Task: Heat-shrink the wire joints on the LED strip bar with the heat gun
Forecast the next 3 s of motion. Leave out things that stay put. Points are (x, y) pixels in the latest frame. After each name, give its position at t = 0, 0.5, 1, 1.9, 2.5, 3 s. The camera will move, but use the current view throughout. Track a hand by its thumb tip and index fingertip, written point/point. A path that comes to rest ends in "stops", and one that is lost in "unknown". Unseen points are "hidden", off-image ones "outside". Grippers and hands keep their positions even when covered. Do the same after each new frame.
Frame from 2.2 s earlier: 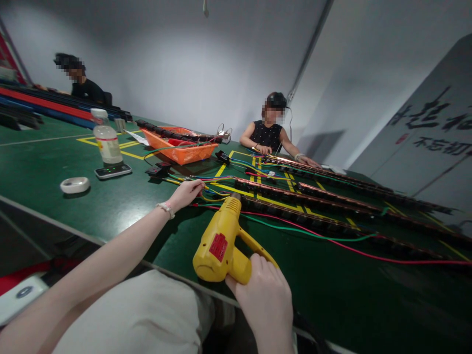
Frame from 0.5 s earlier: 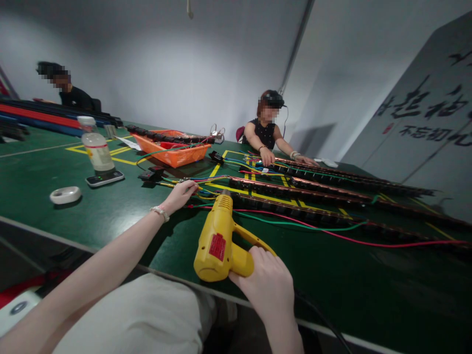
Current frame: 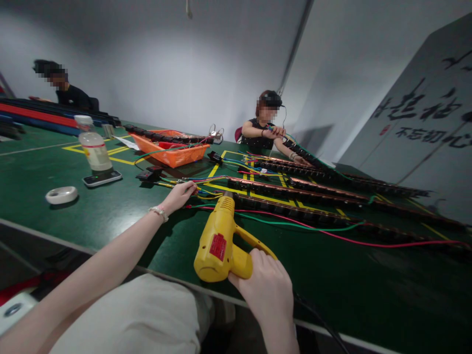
yellow heat gun: (221, 244) (191, 239) (176, 238) (213, 237) (179, 237) (184, 240)
right hand: (234, 267)/(249, 268) (202, 265)/(218, 260) (188, 265)/(208, 256) (227, 263)/(237, 248) (189, 267)/(204, 247) (195, 266)/(210, 251)

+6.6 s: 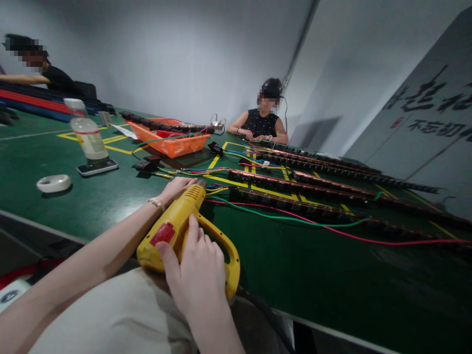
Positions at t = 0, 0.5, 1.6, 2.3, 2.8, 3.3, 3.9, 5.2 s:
yellow heat gun: (179, 234) (184, 231) (228, 243) (198, 245) (222, 239) (234, 243) (202, 242) (208, 244)
bundle of coloured wire leads: (209, 190) (208, 188) (201, 190) (204, 193) (199, 192) (202, 191) (205, 190) (200, 188)
right hand: (160, 243)/(193, 216) (157, 242)/(190, 205) (209, 301)/(233, 223) (171, 319)/(197, 225) (202, 299)/(222, 221) (209, 292)/(235, 222) (170, 301)/(196, 218) (178, 302)/(206, 222)

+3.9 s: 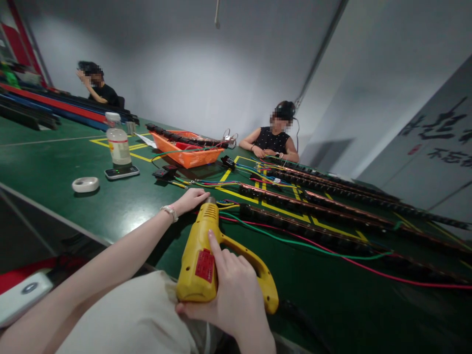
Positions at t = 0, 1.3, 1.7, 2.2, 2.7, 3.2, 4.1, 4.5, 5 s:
yellow heat gun: (206, 256) (213, 258) (204, 254) (235, 257) (227, 260) (205, 257) (237, 264) (234, 263) (205, 251)
left hand: (211, 194)/(202, 203) (210, 194)/(201, 202) (208, 192)/(201, 201) (209, 195)/(200, 202) (209, 198)/(201, 205) (211, 196)/(201, 204) (209, 194)/(207, 202) (208, 194)/(204, 201) (209, 193)/(212, 191)
right hand: (180, 315)/(211, 231) (188, 317)/(220, 236) (179, 312)/(211, 230) (217, 308)/(239, 234) (206, 310)/(234, 237) (179, 317)/(213, 232) (220, 317)/(244, 241) (215, 314)/(242, 240) (175, 298)/(213, 228)

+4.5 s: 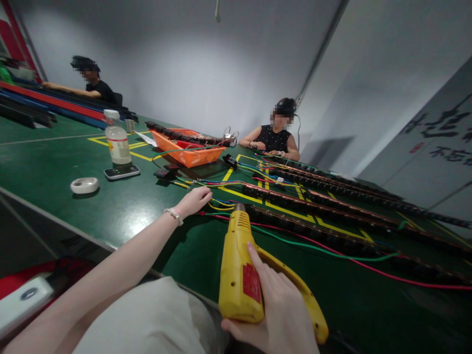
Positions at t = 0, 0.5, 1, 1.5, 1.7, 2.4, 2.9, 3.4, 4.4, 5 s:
yellow heat gun: (244, 268) (214, 255) (209, 248) (208, 244) (209, 242) (209, 245) (236, 254) (225, 252) (233, 255) (225, 253)
bundle of coloured wire leads: (216, 202) (220, 194) (219, 191) (216, 192) (216, 190) (216, 191) stops
left hand: (213, 194)/(208, 202) (214, 194)/(217, 192) (212, 193)/(214, 192) (209, 198)/(211, 198) (210, 199)/(212, 197) (211, 193)/(212, 194) stops
right hand: (226, 321)/(252, 244) (185, 307)/(221, 232) (181, 295)/(216, 225) (179, 294)/(215, 226) (180, 289)/(215, 222) (183, 285)/(215, 226) (212, 298)/(242, 234) (198, 296)/(233, 233) (205, 301)/(241, 235) (198, 297)/(233, 233)

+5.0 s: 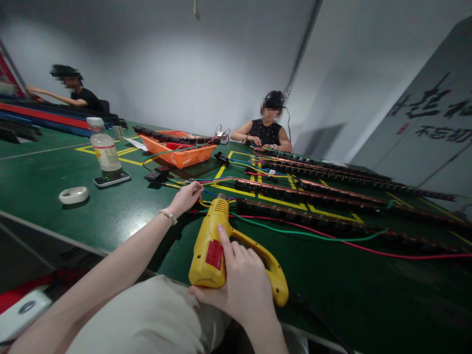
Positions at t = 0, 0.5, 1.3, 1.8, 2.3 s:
yellow heat gun: (215, 246) (194, 239) (221, 247) (215, 245) (196, 241)
right hand: (190, 289)/(221, 225) (165, 285)/(202, 220) (198, 295)/(228, 227) (190, 290)/(221, 224) (201, 261)/(202, 221)

